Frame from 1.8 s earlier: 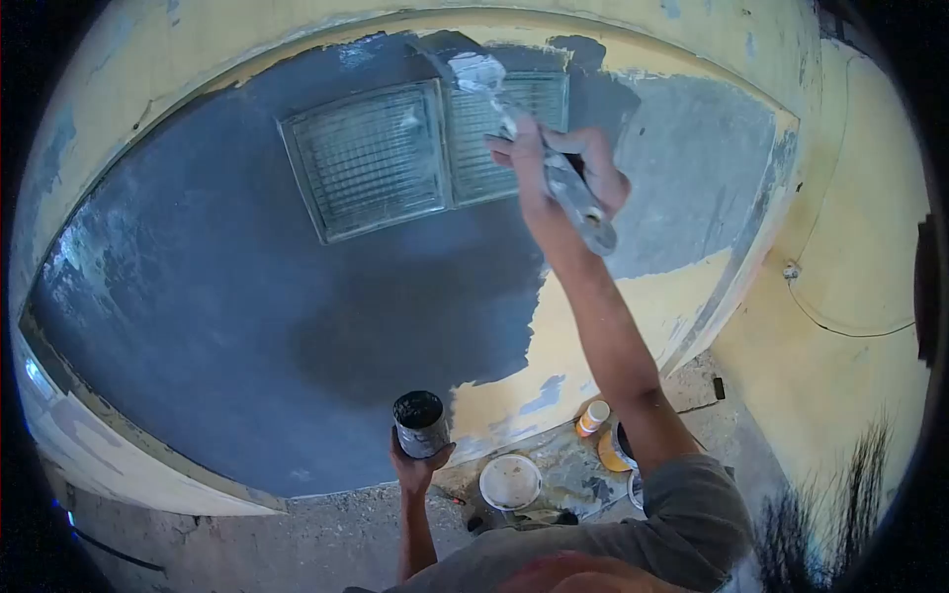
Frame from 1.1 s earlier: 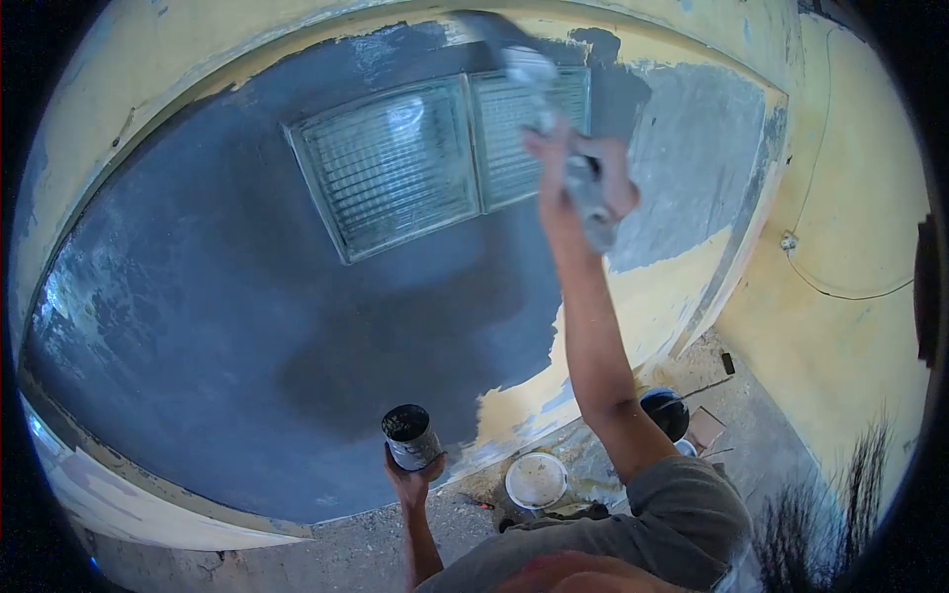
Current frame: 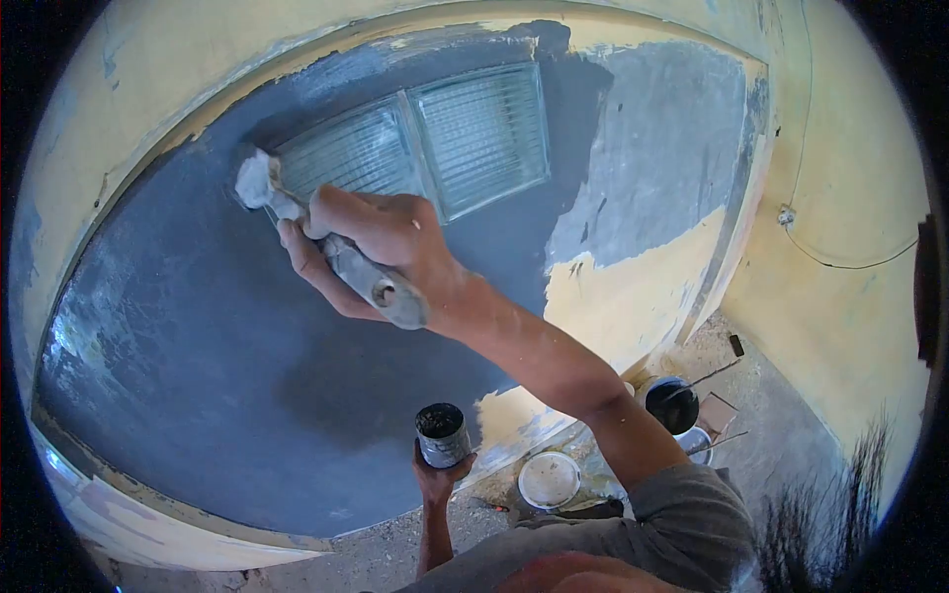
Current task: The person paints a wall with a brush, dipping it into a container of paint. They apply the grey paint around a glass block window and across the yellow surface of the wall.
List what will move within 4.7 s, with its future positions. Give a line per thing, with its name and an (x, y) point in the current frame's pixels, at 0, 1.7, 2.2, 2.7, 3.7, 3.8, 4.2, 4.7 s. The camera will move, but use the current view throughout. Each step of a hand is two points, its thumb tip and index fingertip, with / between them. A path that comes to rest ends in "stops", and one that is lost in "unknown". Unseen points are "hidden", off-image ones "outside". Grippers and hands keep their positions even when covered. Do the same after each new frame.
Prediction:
paint-stained flat paintbrush: (304, 216) (541, 359) (540, 509) outside outside outside outside outside
small can of grey paint: (442, 434) (446, 472) (516, 584) outside outside outside outside outside
left hand: (471, 455)/(438, 433) (481, 487)/(431, 463) (546, 583)/(486, 592) outside outside outside outside outside
right hand: (309, 215)/(340, 221) (613, 312)/(612, 292) (544, 468)/(556, 449) outside/(546, 592) outside outside outside outside

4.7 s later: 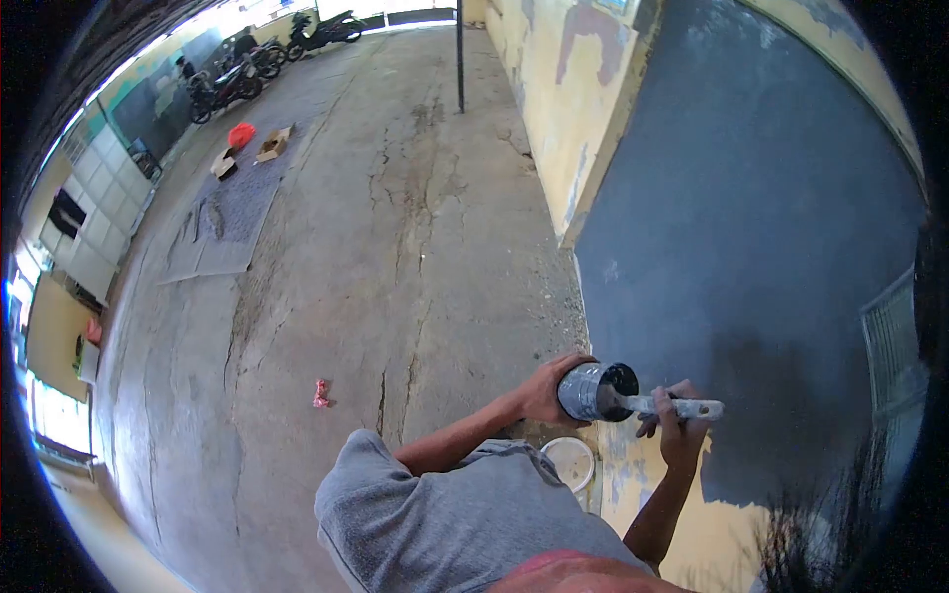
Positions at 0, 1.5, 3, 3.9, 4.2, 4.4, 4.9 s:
paint-stained flat paintbrush: (647, 405) (731, 439) (703, 508) outside hidden hidden hidden
small can of grey paint: (598, 391) (681, 372) (704, 442) (726, 462) (747, 403) (753, 368) (763, 381)
left hand: (582, 421)/(599, 364) (665, 387)/(691, 354) (682, 453)/(714, 431) (705, 486)/(727, 453) (732, 426)/(747, 397) (737, 388)/(752, 363) (746, 401)/(764, 378)
right hand: (658, 393)/(661, 405) (768, 460)/(768, 461) (674, 535)/(690, 533) outside unknown

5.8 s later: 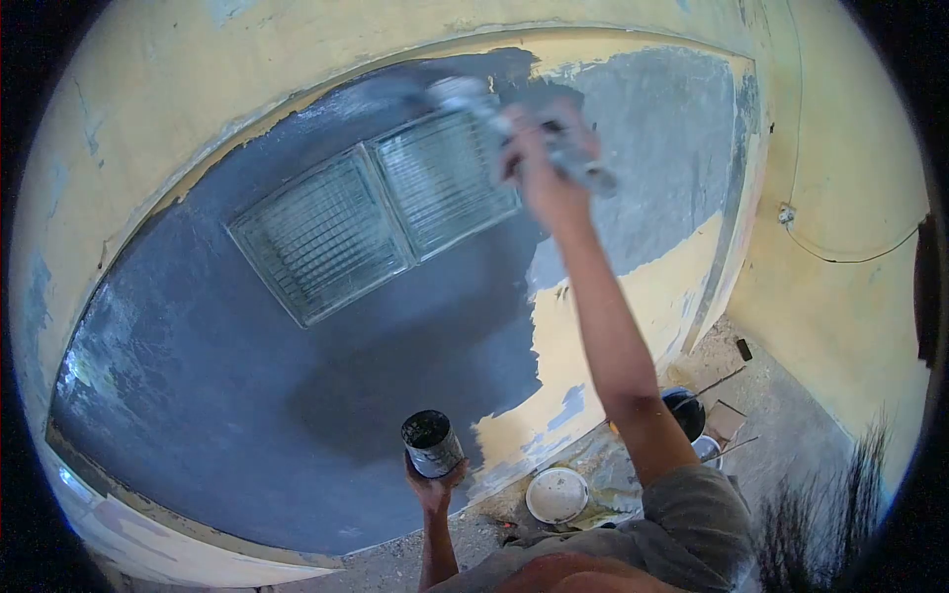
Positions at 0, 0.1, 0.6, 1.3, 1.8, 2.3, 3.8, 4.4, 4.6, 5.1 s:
paint-stained flat paintbrush: (494, 114) (569, 96) (405, 149) (608, 101) (621, 123) (621, 116) (639, 103) (617, 114) (600, 164) (665, 210)
small can of grey paint: (432, 443) (434, 442) (439, 439) (455, 439) (454, 454) (458, 471) (468, 489) (459, 487) (455, 492) (444, 492)
left hand: (464, 462)/(425, 441) (466, 461)/(426, 441) (469, 458)/(431, 437) (483, 458)/(441, 435) (487, 467)/(445, 453) (496, 481)/(447, 473) (507, 494)/(456, 494) (500, 494)/(447, 491) (494, 501)/(442, 498) (480, 499)/(434, 496)
right hand: (509, 115)/(523, 136) (585, 99)/(591, 120) (426, 144)/(439, 155) (639, 114)/(635, 118) (650, 134)/(643, 131) (646, 132)/(641, 122) (662, 111)/(653, 104) (642, 133)/(635, 125) (628, 173)/(624, 167) (618, 184)/(638, 192)

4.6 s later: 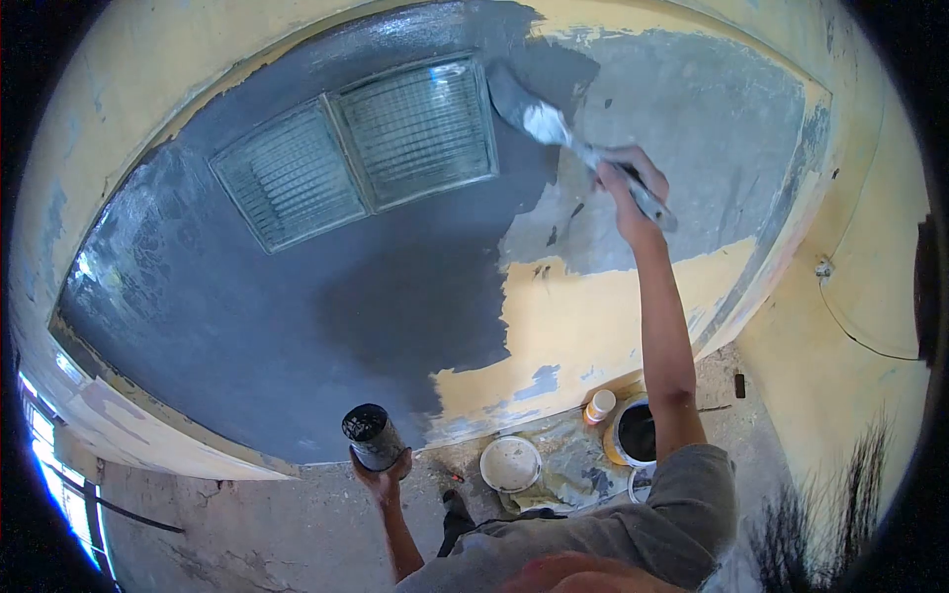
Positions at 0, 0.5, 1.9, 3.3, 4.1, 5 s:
paint-stained flat paintbrush: (578, 145) (658, 219) (632, 152) (553, 135) (622, 266) (623, 186)
small can of grey paint: (372, 436) (364, 432) (331, 427) (334, 435) (347, 434) (331, 452)
left hand: (403, 457)/(361, 437) (392, 450)/(356, 433) (356, 445)/(319, 428) (359, 450)/(324, 436) (378, 452)/(339, 435) (361, 466)/(326, 453)
right hand: (610, 164)/(609, 155) (607, 173)/(633, 188) (596, 59)/(621, 88) (481, 58)/(528, 75) (603, 194)/(622, 218) (589, 95)/(612, 124)

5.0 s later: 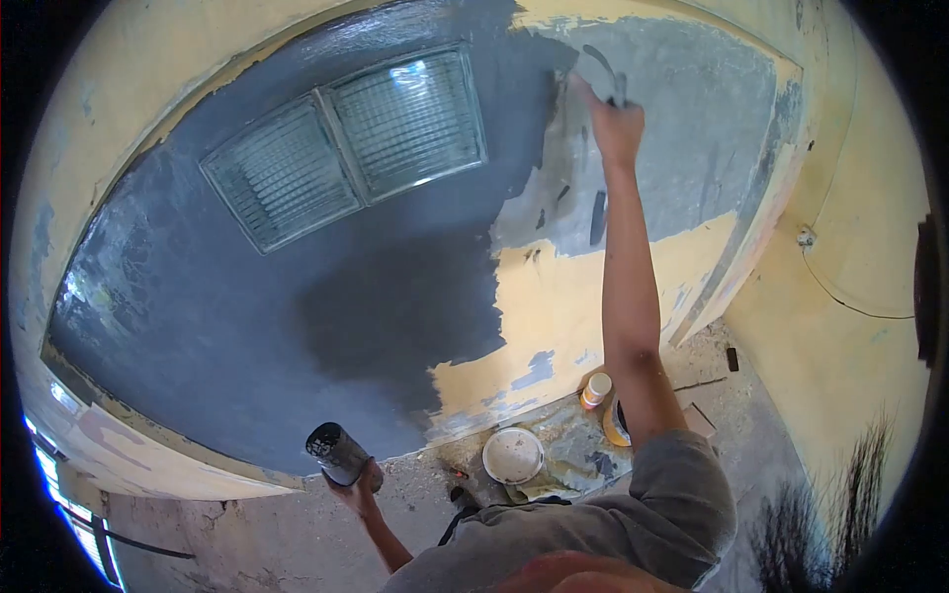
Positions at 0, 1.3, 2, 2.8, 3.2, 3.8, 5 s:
paint-stained flat paintbrush: (608, 163) (585, 320) (322, 177) (429, 71) (436, 73) (461, 71) (203, 177)
small can of grey paint: (338, 454) (324, 434) (262, 447) (283, 431) (303, 438) (305, 446) (271, 445)
left hand: (371, 465)/(333, 456) (349, 453)/(323, 434) (280, 463)/(257, 446) (305, 448)/(276, 428) (329, 454)/(298, 437) (331, 462)/(297, 447) (291, 462)/(267, 446)
right hand: (571, 79)/(593, 106) (639, 283)/(601, 308) (356, 216)/(360, 213) (479, 90)/(467, 85) (452, 106)/(449, 100) (505, 77)/(491, 78) (201, 168)/(211, 165)

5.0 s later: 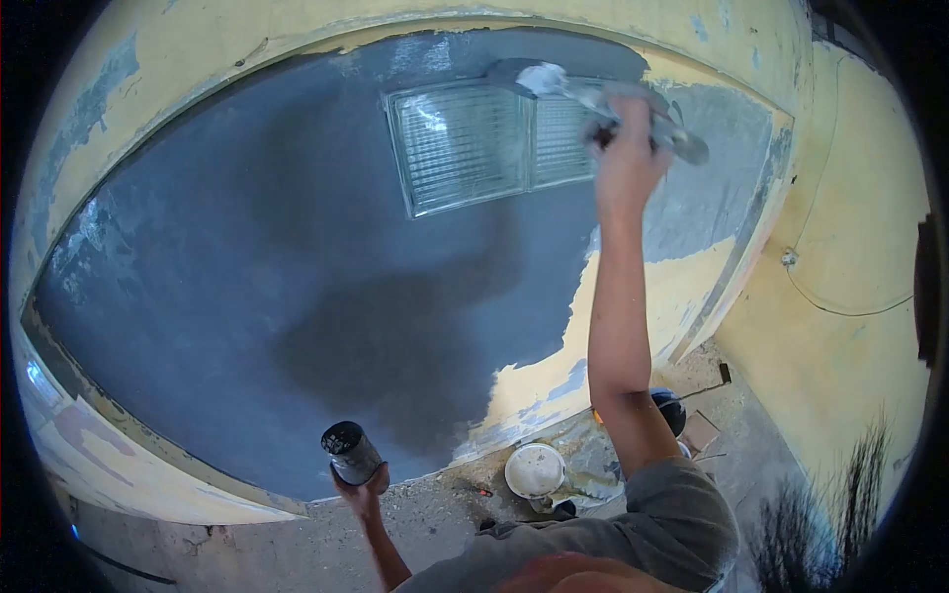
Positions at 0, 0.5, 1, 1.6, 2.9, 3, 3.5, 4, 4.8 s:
paint-stained flat paintbrush: (586, 96) (498, 66) (624, 125) (462, 108) (372, 114) (497, 104) (285, 198) (662, 113) (717, 125)
small can of grey paint: (351, 452) (362, 444) (357, 436) (334, 457) (337, 473) (341, 472) (357, 459) (386, 449) (480, 417)
left hand: (382, 469)/(342, 455) (387, 461)/(354, 443) (386, 454)/(348, 435) (364, 471)/(327, 459) (366, 486)/(331, 472) (369, 486)/(334, 473) (386, 476)/(351, 460) (417, 464)/(378, 450) (512, 434)/(472, 420)
right hand: (623, 92)/(604, 93) (563, 34)/(541, 51) (679, 165)/(647, 137) (474, 140)/(464, 122) (407, 131)/(385, 130) (522, 131)/(498, 119) (328, 176)/(308, 187) (676, 137)/(664, 126) (730, 142)/(719, 136)

